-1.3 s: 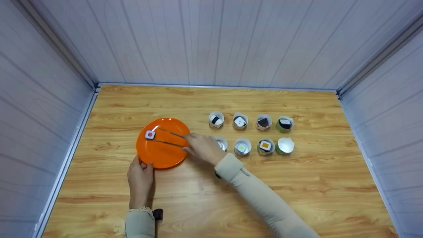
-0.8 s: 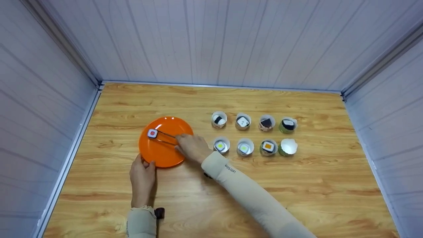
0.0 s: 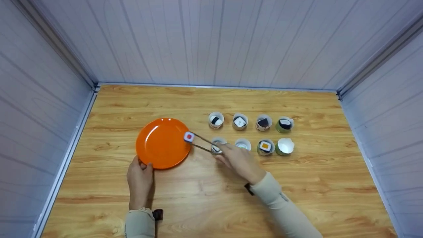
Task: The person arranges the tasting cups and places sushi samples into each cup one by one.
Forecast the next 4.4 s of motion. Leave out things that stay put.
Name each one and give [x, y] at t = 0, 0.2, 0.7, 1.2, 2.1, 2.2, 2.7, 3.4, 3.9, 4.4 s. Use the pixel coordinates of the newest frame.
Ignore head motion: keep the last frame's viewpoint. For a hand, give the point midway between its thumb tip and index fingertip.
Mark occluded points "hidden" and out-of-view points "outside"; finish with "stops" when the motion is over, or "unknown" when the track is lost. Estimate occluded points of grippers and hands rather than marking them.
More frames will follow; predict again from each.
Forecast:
metal tongs: [207, 145] [232, 143] [297, 156] [302, 160] [272, 150] [262, 146] [216, 153] [183, 151] stops
sushi roll with red center: [189, 137] [216, 133] [280, 140] [286, 148] stops
right hand: [213, 149] [239, 149] [299, 163] [303, 167] [279, 159] [269, 157] [223, 159] [194, 159] stops

